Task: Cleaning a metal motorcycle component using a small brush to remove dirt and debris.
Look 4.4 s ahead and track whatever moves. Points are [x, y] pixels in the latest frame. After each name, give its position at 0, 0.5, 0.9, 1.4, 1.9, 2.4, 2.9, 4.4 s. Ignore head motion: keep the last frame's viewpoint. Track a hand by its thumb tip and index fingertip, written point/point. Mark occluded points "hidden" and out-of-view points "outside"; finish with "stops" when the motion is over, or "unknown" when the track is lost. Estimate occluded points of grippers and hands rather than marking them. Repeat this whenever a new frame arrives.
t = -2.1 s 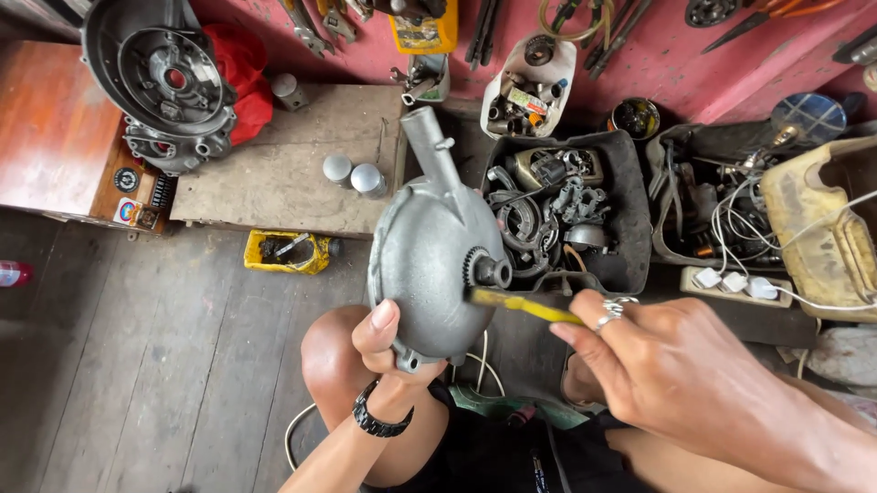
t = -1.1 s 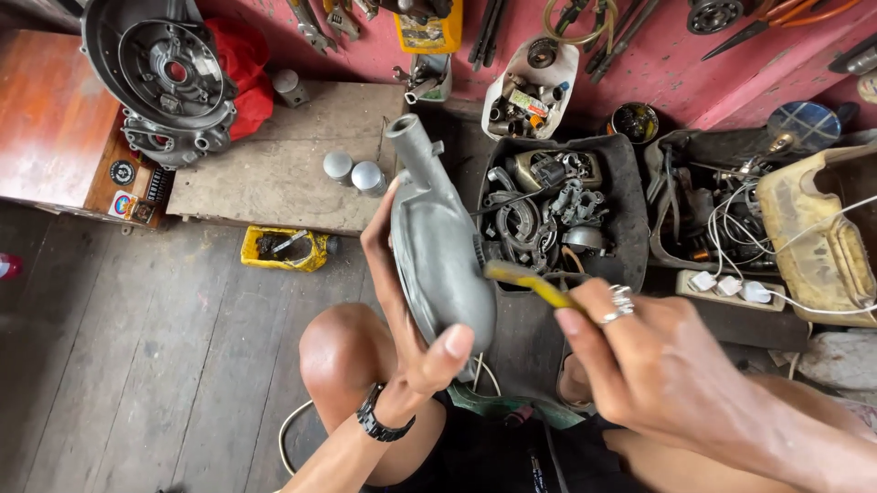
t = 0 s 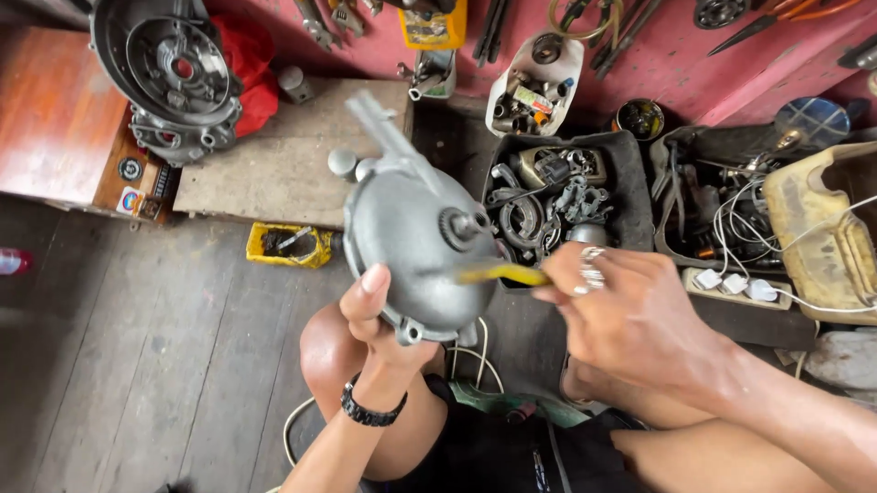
round gray metal engine cover: [422, 246] [464, 257] [480, 273] [474, 278] [492, 273] [504, 265] [512, 274] [567, 339]
small yellow wire brush: [521, 274] [528, 291] [561, 300] [569, 292] [607, 232] [590, 297] [643, 211] [658, 139]
left hand: [440, 307]/[382, 296] [376, 216]/[462, 196] [402, 220]/[502, 202] [414, 297]/[485, 252] [463, 332]/[493, 197] [500, 315]/[505, 193] [538, 357]/[490, 198] [459, 245]/[562, 272]
right hand: [560, 273]/[568, 275] [548, 288]/[564, 287] [573, 314]/[615, 292] [596, 313]/[612, 298] [606, 255]/[612, 269] [605, 299]/[632, 307] [674, 224]/[680, 272] [637, 209]/[586, 236]

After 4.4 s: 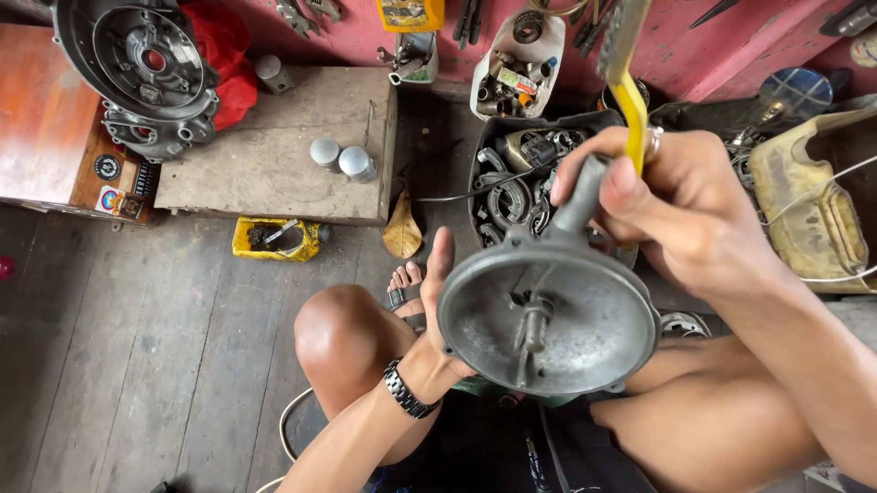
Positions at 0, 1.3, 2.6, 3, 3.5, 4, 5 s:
round gray metal engine cover: [547, 312] [474, 246] [495, 260] [483, 247] [472, 243] [480, 249] [481, 254]
small yellow wire brush: [628, 96] [582, 227] [556, 240] [563, 217] [541, 219] [534, 255] [536, 249]
left hand: [439, 224]/[542, 246] [398, 228]/[466, 204] [459, 237]/[517, 213] [419, 223]/[484, 209] [387, 215]/[455, 203] [398, 219]/[457, 218] [405, 217]/[473, 208]
right hand: [607, 170]/[560, 204] [617, 246]/[598, 218] [610, 228]/[597, 222] [613, 225]/[601, 208] [546, 316]/[565, 227] [587, 272]/[577, 243] [561, 300]/[585, 251]

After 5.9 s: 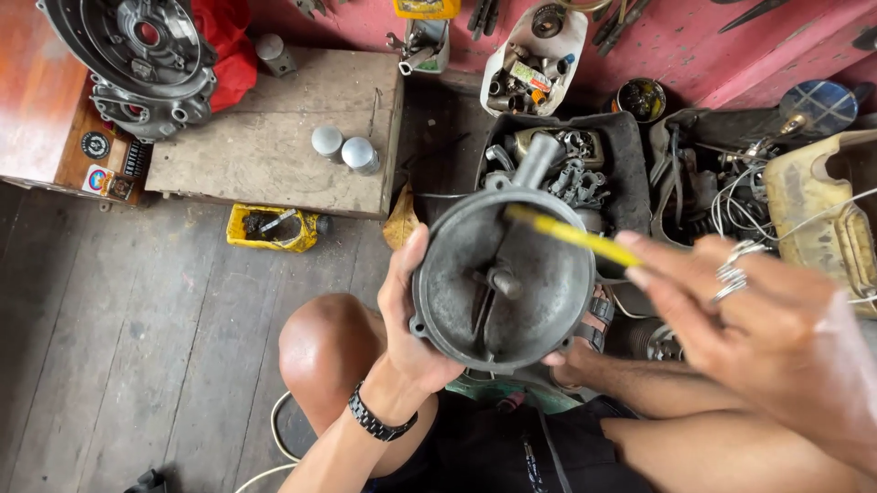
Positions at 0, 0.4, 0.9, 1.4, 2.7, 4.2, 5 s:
round gray metal engine cover: [503, 274] [508, 279] [503, 274] [501, 281] [501, 279] [502, 280] [509, 291]
small yellow wire brush: [586, 241] [579, 253] [569, 259] [562, 279] [566, 241] [565, 252] [570, 264]
right hand: [578, 348]/[614, 258] [587, 347]/[614, 267] [630, 301]/[623, 273] [576, 342]/[623, 297] [606, 306]/[609, 251] [574, 341]/[599, 254] [596, 355]/[612, 257]

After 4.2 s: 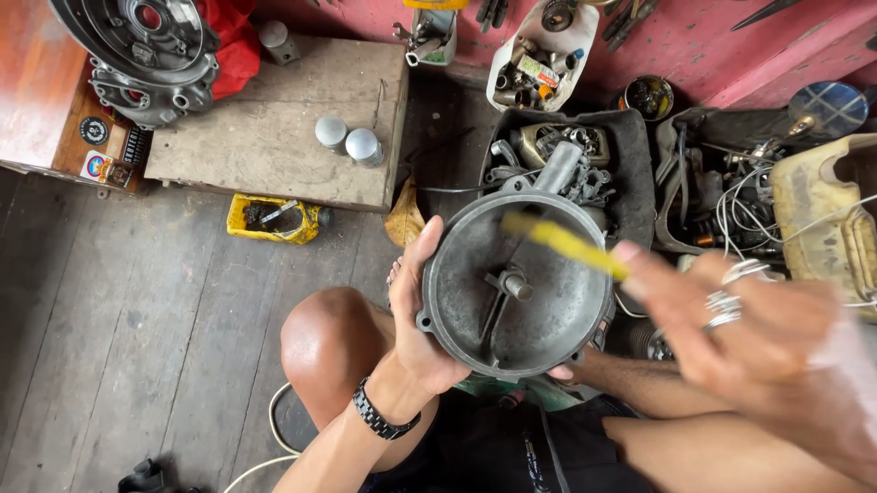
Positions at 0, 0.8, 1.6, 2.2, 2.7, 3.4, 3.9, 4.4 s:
round gray metal engine cover: [517, 278] [524, 289] [552, 323] [490, 252] [448, 266] [502, 325] [516, 320] [492, 311]
small yellow wire brush: [581, 251] [586, 263] [569, 329] [539, 363] [543, 340] [564, 355] [560, 376] [550, 371]
left hand: [429, 224]/[507, 216] [441, 225]/[522, 227] [485, 254]/[583, 259] [394, 242]/[472, 221] [449, 372]/[398, 271] [464, 458]/[487, 294] [472, 450]/[503, 295] [439, 428]/[471, 261]
right hand: [589, 341]/[617, 254] [610, 356]/[629, 257] [649, 333]/[600, 306] [617, 398]/[582, 336] [613, 374]/[570, 327] [621, 402]/[581, 355] [625, 426]/[602, 374] [618, 434]/[586, 357]

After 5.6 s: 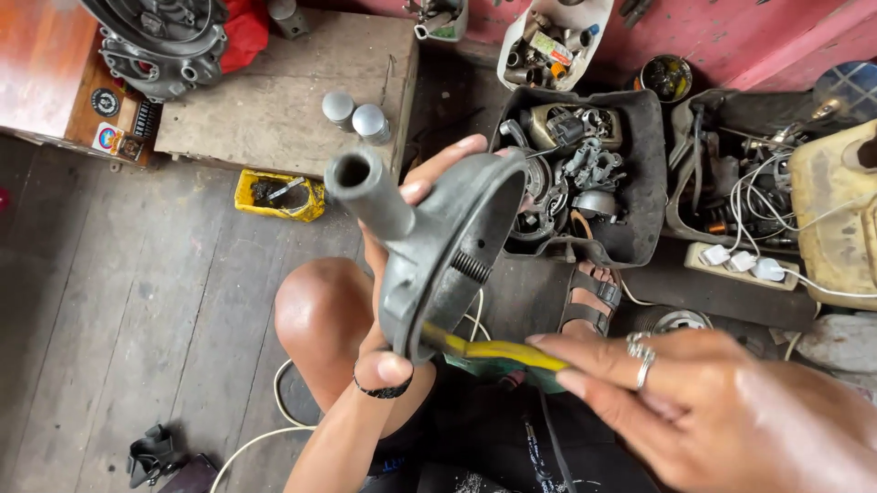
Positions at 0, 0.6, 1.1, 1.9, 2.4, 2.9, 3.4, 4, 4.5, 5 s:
round gray metal engine cover: [447, 251] [490, 220] [500, 223] [485, 225] [492, 236] [498, 242] [508, 242] [504, 246] [494, 246] [484, 241]
small yellow wire brush: [510, 352] [664, 201] [630, 266] [556, 274] [589, 232] [599, 214] [612, 219] [614, 245] [599, 234] [576, 211]
left hand: [402, 367]/[412, 186] [399, 186]/[482, 161] [434, 197]/[514, 171] [456, 206]/[501, 181] [456, 199]/[509, 181] [453, 200]/[513, 190] [465, 196]/[524, 190] [457, 198]/[528, 200] [444, 199]/[511, 192] [412, 195]/[479, 187]
right hand: [580, 377]/[538, 318] [727, 228]/[667, 201] [673, 281]/[650, 264] [576, 336]/[590, 265] [565, 352]/[596, 234] [576, 353]/[601, 209] [584, 347]/[614, 210] [579, 375]/[620, 232] [572, 367]/[612, 226] [550, 348]/[605, 211]

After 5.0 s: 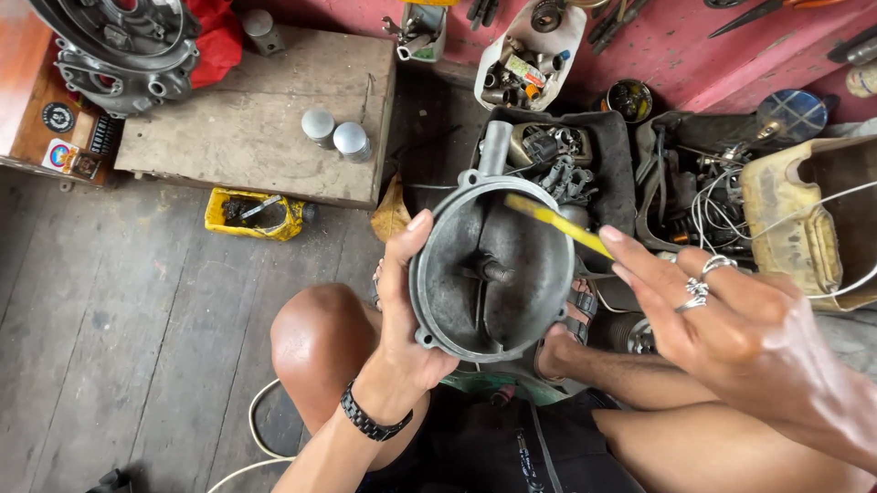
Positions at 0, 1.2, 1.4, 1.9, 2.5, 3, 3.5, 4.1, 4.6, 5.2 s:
round gray metal engine cover: [491, 263] [487, 255] [483, 255] [480, 259] [482, 255] [485, 261] [476, 251] [492, 243] [494, 255] [506, 259]
small yellow wire brush: [575, 233] [563, 226] [556, 233] [549, 252] [554, 259] [556, 237] [583, 260] hidden hidden [566, 238]
left hand: [421, 218]/[483, 209] [404, 214]/[469, 205] [404, 217]/[462, 208] [399, 215]/[473, 207] [402, 212]/[477, 199] [406, 217]/[486, 206] [398, 202]/[477, 178] [422, 191]/[500, 179] [425, 207]/[491, 185] [442, 213]/[515, 199]
right hand: [552, 366]/[605, 233] [578, 325]/[585, 262] [550, 344]/[602, 246] [622, 282]/[555, 307] [559, 359]/[595, 266] [563, 364]/[594, 224] [625, 291]/[597, 260] outside unknown

